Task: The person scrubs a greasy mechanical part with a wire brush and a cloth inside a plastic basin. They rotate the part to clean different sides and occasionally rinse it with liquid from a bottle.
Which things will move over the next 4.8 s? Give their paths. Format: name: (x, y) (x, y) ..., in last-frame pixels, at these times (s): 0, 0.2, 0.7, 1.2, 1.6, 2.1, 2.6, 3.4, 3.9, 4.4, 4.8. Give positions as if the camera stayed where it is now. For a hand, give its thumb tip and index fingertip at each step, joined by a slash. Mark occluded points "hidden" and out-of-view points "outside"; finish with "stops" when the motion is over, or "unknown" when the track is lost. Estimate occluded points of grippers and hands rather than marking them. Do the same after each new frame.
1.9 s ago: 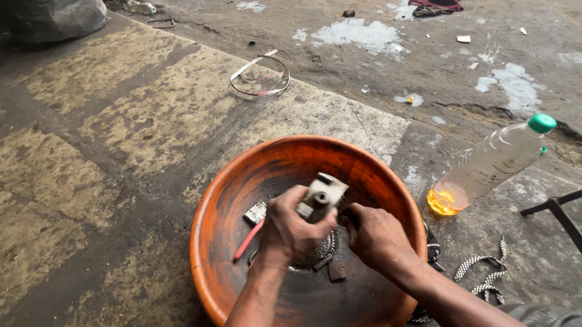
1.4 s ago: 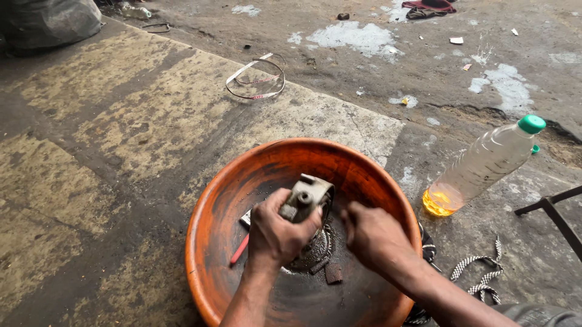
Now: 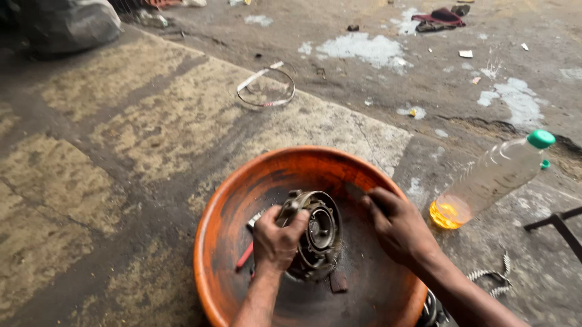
round metal engine housing: (314, 232) (313, 227) (311, 237) (322, 249) (326, 254) (324, 262) (327, 280) (315, 281) (315, 282) (309, 275) (306, 270)
small dark piece of sandpaper: (356, 193) (356, 199) (351, 211) (346, 225) hidden hidden hidden hidden hidden hidden (328, 242)
left hand: (304, 212)/(297, 223) (285, 210)/(287, 213) (275, 212)/(290, 204) (300, 214)/(311, 218) (302, 210)/(314, 225) (304, 211)/(319, 226) (320, 227)/(325, 241) (321, 236)/(317, 247) (320, 231)/(317, 243) (310, 227)/(303, 244) (301, 218)/(304, 233)
right hand: (365, 199)/(364, 197) (376, 215)/(359, 201) (438, 248)/(436, 248) (369, 241)/(348, 220) (354, 234)/(339, 221) (351, 238)/(336, 225) (350, 255)/(331, 242) (348, 249)/(328, 243) (339, 254)/(325, 246) (349, 241)/(334, 230) (340, 250)/(334, 230)

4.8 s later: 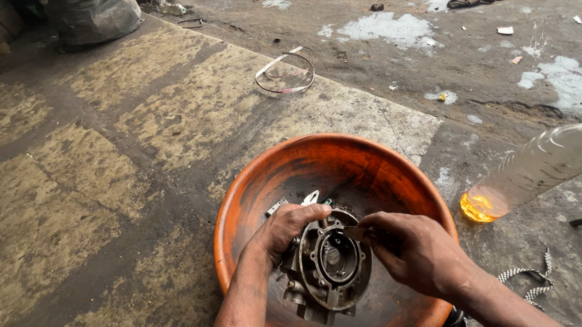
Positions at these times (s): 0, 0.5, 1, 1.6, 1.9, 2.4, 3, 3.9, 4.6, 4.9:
round metal engine housing: (329, 261) (331, 253) (318, 228) (324, 226) (340, 215) (344, 206) (319, 219) (351, 219) (345, 208) (349, 207)
small dark piece of sandpaper: (353, 233) (343, 235) hidden hidden hidden hidden hidden (402, 187) (377, 171) (377, 169)
black cloth with white stripes: hidden hidden (456, 301) (467, 291) (494, 225) (374, 226) (486, 242) stops
left hand: (324, 208)/(327, 223) (331, 208)/(331, 220) (298, 188)/(303, 201) (301, 195)/(303, 201) (319, 203)/(318, 200) (345, 211)/(326, 211) (299, 205)/(300, 204) (304, 238)/(336, 200) (288, 194)/(332, 180) (292, 190)/(340, 177)
right hand: (366, 241)/(360, 220) (345, 250)/(350, 245) (462, 210)/(485, 238) (460, 255)/(459, 249) (455, 202)/(464, 188) (362, 235)/(358, 214) (452, 256)/(464, 240) (404, 197)/(401, 187) (380, 180)/(373, 158) (381, 172)/(379, 162)

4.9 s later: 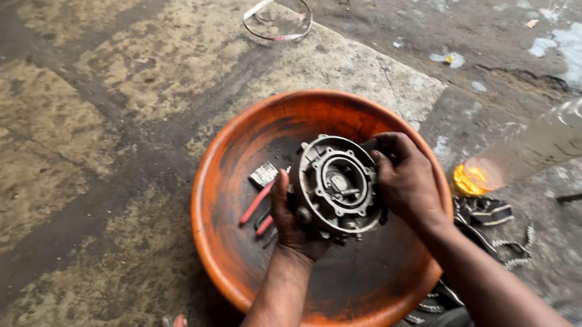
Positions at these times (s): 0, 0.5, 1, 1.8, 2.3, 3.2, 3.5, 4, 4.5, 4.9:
round metal engine housing: (338, 186) (337, 201) (341, 206) (334, 206) (336, 206) (339, 207) (336, 202) (338, 206) (337, 204) (334, 199)
left hand: (277, 166)/(330, 154) (294, 187)/(332, 174) (298, 193)/(336, 179) (301, 192)/(337, 179) (302, 190)/(338, 178) (307, 190)/(341, 179) (303, 184)/(335, 175) (305, 191)/(336, 181) (303, 190)/(327, 191) (300, 184)/(334, 175)
right hand: (374, 149)/(372, 139) (361, 172)/(356, 154) (356, 186)/(348, 169) (352, 196)/(337, 178) (353, 202)/(334, 182) (363, 203)/(343, 178) (362, 208)/(339, 180) (359, 196)/(344, 175) (358, 185)/(344, 165) (361, 203)/(340, 173)

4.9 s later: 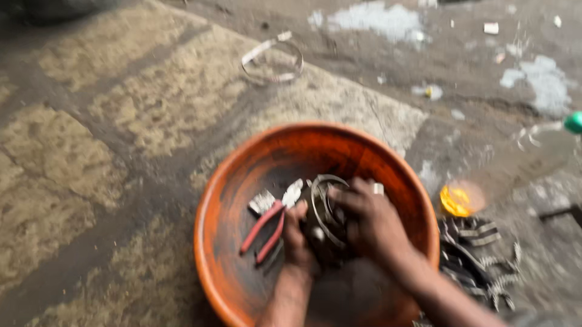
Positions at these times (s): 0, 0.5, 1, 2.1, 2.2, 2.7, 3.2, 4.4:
round metal engine housing: (329, 218) (333, 222) (335, 227) (331, 224) (329, 222) (340, 224) (330, 234) (328, 223)
small dark piece of sandpaper: hidden hidden hidden (340, 206) (340, 205) (350, 200) (336, 218) (334, 217)
left hand: (297, 203)/(328, 195) (299, 206)/(332, 199) (302, 211)/(329, 210) (298, 209)/(327, 199) (298, 208)/(328, 197) (302, 211)/(326, 189) (310, 199)/(318, 199) (309, 196)/(311, 200)
right hand: (354, 222)/(334, 194) (356, 216)/(338, 192) (351, 203)/(340, 190) (344, 197)/(355, 173) (343, 204)/(352, 180) (358, 197)/(349, 186) (333, 210)/(333, 207) (326, 217)/(329, 218)

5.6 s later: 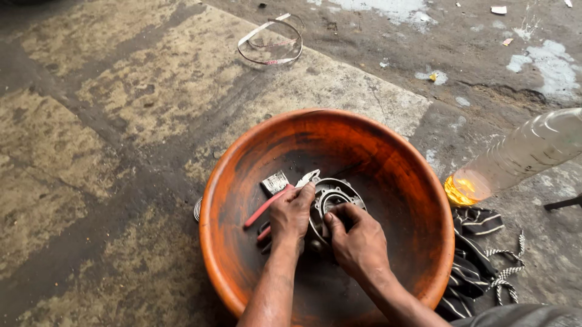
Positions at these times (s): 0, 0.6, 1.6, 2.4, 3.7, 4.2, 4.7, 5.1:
round metal engine housing: (334, 213) (330, 221) (333, 221) (332, 224) (337, 226) (337, 225) (336, 222) (343, 221)
small dark piece of sandpaper: (336, 214) hidden hidden hidden (354, 194) (357, 192) (359, 190) (361, 189)
left hand: (312, 183)/(311, 189) (321, 186)/(321, 191) (325, 189)/(322, 195) (323, 185)/(322, 191) (325, 192)/(322, 197) (325, 191)/(322, 195) (326, 190)/(322, 192) (329, 188)/(323, 193)
right hand: (328, 216)/(332, 211) (337, 188)/(340, 190) (340, 190)/(346, 187) (331, 203)/(335, 196) (341, 188)/(346, 187) (342, 188)/(351, 191) (342, 190)/(352, 193) (346, 186)/(361, 192)

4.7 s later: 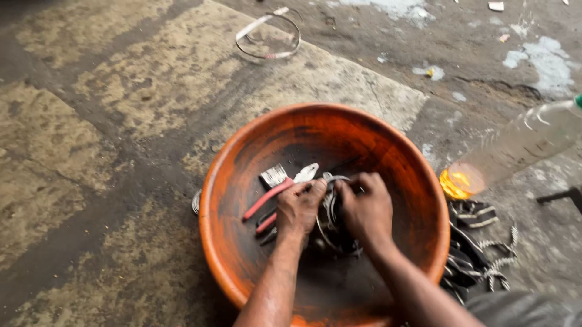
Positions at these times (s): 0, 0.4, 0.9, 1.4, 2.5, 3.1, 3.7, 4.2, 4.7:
round metal engine housing: (333, 216) (340, 215) (340, 216) (338, 216) (341, 218) (340, 221) (336, 222) (342, 221) (344, 222)
right hand: (339, 184)/(349, 187) (343, 180)/(358, 186) (342, 179)/(354, 184) (336, 183)/(350, 187) (347, 190)/(350, 185) (348, 187)/(346, 180) (345, 204)/(340, 193) (344, 187)/(350, 188) (341, 192)/(345, 189)

